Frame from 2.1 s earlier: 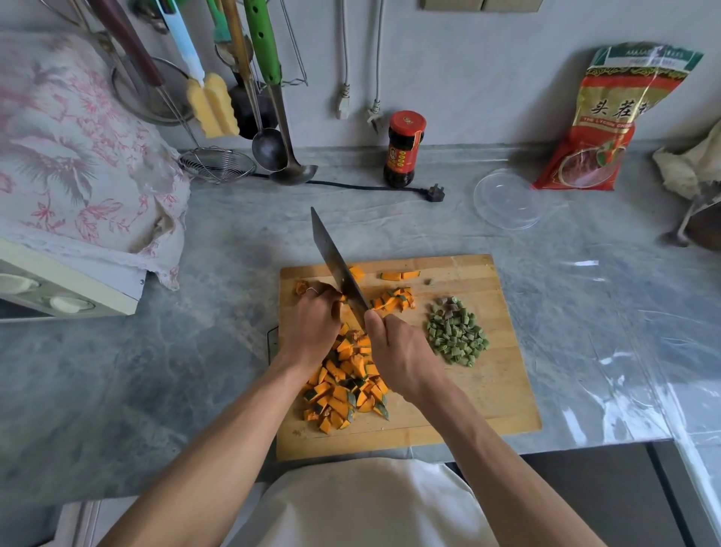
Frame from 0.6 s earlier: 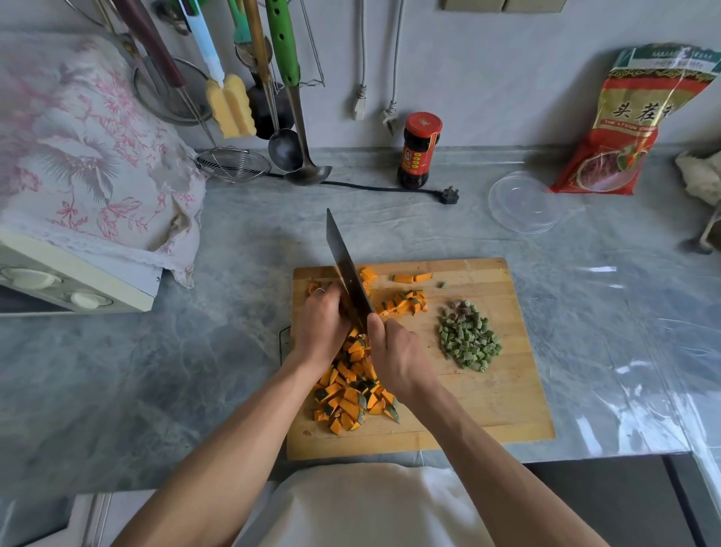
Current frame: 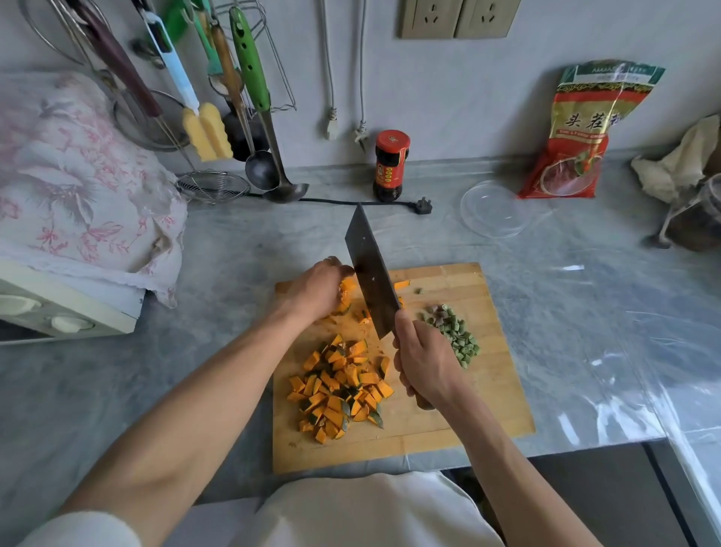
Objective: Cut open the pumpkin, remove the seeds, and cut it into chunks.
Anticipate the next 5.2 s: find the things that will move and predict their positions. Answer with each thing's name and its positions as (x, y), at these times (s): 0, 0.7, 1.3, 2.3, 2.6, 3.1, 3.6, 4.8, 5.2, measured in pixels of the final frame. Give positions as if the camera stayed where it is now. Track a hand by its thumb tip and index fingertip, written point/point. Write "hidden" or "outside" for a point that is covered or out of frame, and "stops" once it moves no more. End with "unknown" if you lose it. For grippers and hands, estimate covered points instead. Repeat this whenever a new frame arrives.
cleaver with wooden handle: (376, 282) (370, 248) (369, 244) (392, 234) (436, 251) (427, 269) (387, 300) (390, 320) (392, 326)
handful of small pumpkin pieces: (370, 314) (370, 314) (370, 314) (370, 314) (398, 292) (395, 334) (386, 349) hidden hidden
pumpkin slice: (347, 289) (357, 281) (361, 291) (369, 282) hidden hidden hidden hidden hidden
left hand: (333, 288)/(353, 269) (356, 283)/(358, 290) (360, 281)/(366, 290) (358, 289)/(359, 278) (414, 302)/(410, 275) (392, 338)/(394, 336) (383, 331)/(371, 322) (341, 307)/(344, 308) (351, 308)/(362, 307)
right hand: (399, 312)/(397, 347) (387, 267)/(380, 305) (382, 271)/(381, 301) (418, 261)/(413, 300) (454, 280)/(448, 310) (448, 294)/(442, 332) (414, 332)/(424, 366) (434, 352)/(421, 395) (437, 356)/(423, 399)

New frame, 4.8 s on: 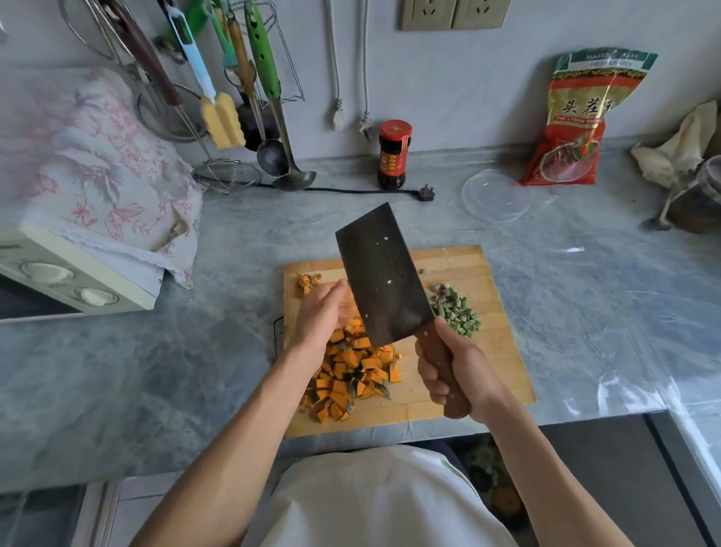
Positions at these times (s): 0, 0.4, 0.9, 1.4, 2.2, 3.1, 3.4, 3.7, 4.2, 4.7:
cleaver with wooden handle: (391, 288) (392, 293) (380, 299) (409, 299) (405, 347) (401, 320) (442, 284) (452, 289) (440, 281) (527, 282)
left hand: (345, 281)/(348, 284) (354, 280)/(365, 281) (349, 300)/(346, 296) (360, 353)/(372, 317) (327, 324)/(352, 315) (332, 316)/(358, 300) (368, 296)/(378, 282) (366, 295)/(370, 283) (363, 330)/(369, 317) (433, 320)/(439, 316)
right hand: (432, 317)/(420, 356) (435, 320)/(422, 359) (422, 320)/(418, 360) (445, 321)/(436, 362) (430, 374)/(464, 386) (422, 356)/(451, 361) (459, 324)/(484, 344) (469, 329)/(489, 360) (454, 322)/(461, 351) (514, 330)/(521, 346)

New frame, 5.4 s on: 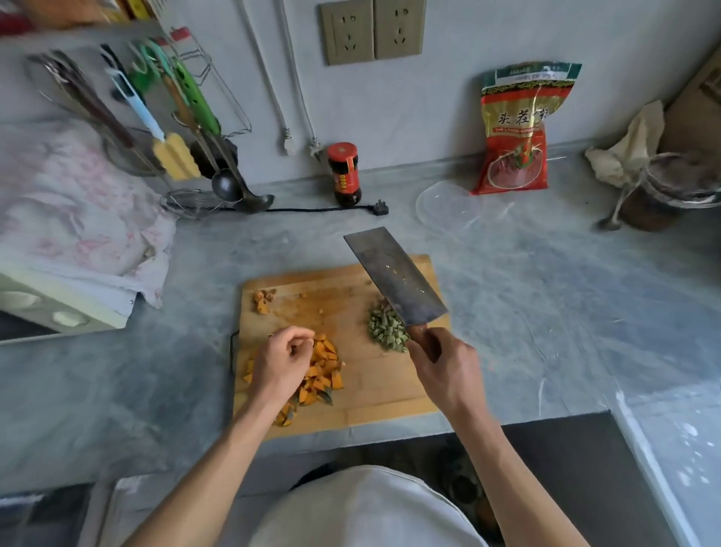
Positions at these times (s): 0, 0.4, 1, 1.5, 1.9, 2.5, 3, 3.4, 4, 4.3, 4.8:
cleaver with wooden handle: (401, 284) (356, 270) (303, 256) (303, 260) (306, 253) stops
bunch of pumpkin scraps: (264, 300) (264, 300) (264, 300) (265, 310) (257, 311) (230, 306) (286, 313) (403, 444) (502, 507) hidden hidden
left hand: (309, 340)/(315, 335) (255, 327)/(259, 318) (254, 304)/(256, 296) (268, 313)/(282, 279) (260, 312)/(272, 303) (239, 309)/(236, 303) (293, 322)/(294, 312) (408, 460)/(414, 452) (501, 513)/(493, 494) (500, 513)/(503, 499) (433, 475)/(442, 473)
right hand: (411, 342)/(422, 347) (368, 315)/(379, 317) (321, 263)/(329, 262) (329, 259)/(331, 248) (305, 295)/(306, 279) (310, 297)/(303, 298) (374, 340)/(367, 333) (490, 507)/(487, 499) outside/(552, 535) (558, 531)/(559, 527) (498, 510)/(501, 507)

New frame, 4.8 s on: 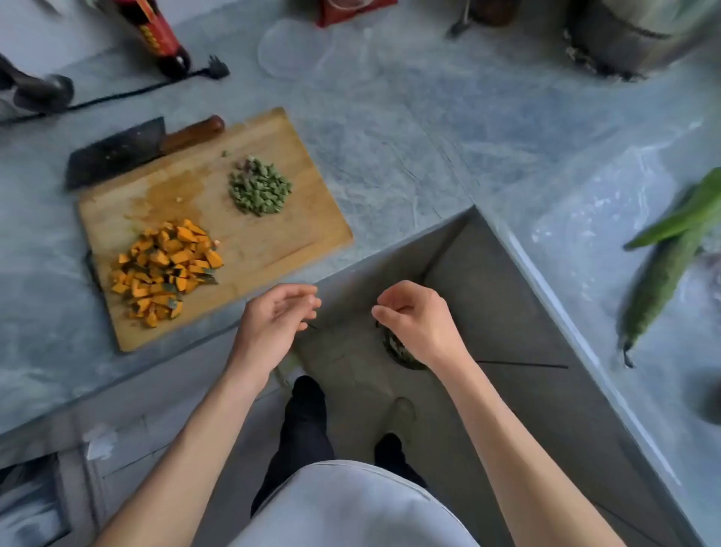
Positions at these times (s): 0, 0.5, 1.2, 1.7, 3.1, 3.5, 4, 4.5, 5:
cleaver with wooden handle: (133, 150) (133, 150) (140, 153) (130, 158) (161, 210) (163, 177) (165, 167) (185, 170) (247, 118)
pile of pumpkin chunks: (164, 271) (164, 271) (164, 271) (164, 271) (130, 226) (139, 236) (135, 238) (131, 230) (131, 230)
left hand: (310, 298)/(317, 292) (151, 277)/(112, 261) (140, 257)/(108, 257) (137, 249)/(110, 249) (170, 243)/(124, 209) (102, 200)/(84, 184) (102, 188)/(106, 176) (94, 160)/(98, 158) (211, 159)/(220, 136)
right hand: (376, 306)/(379, 303) (198, 246)/(204, 252) (179, 148)/(164, 127) (155, 170)/(164, 162) (150, 243)/(169, 265) (153, 201)/(183, 225) (157, 188)/(189, 210) (177, 183)/(210, 211) (240, 134)/(278, 178)

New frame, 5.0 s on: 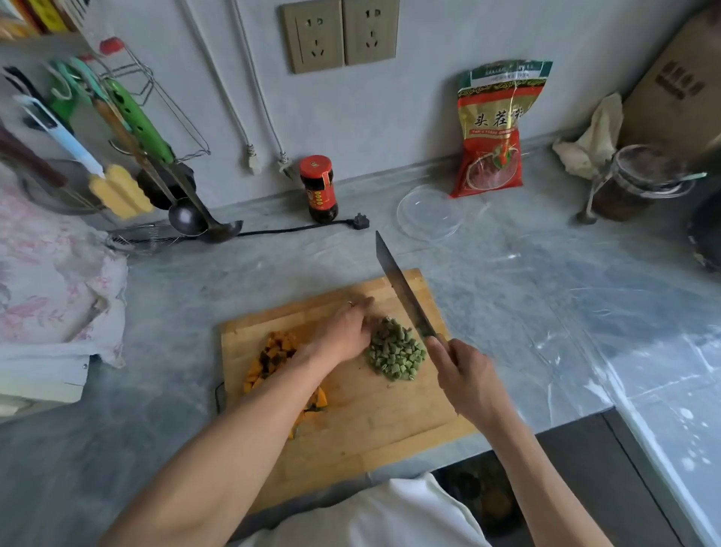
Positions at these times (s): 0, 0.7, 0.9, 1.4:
cleaver with wooden handle: (409, 294) (446, 291) (474, 293) (469, 297)
left hand: (363, 320)/(371, 296) (383, 332)/(388, 311) (394, 333)/(400, 319) (385, 344)/(389, 334)
right hand: (429, 336)/(447, 373) (451, 336)/(468, 346) (473, 338)/(488, 348) (468, 347)/(483, 344)

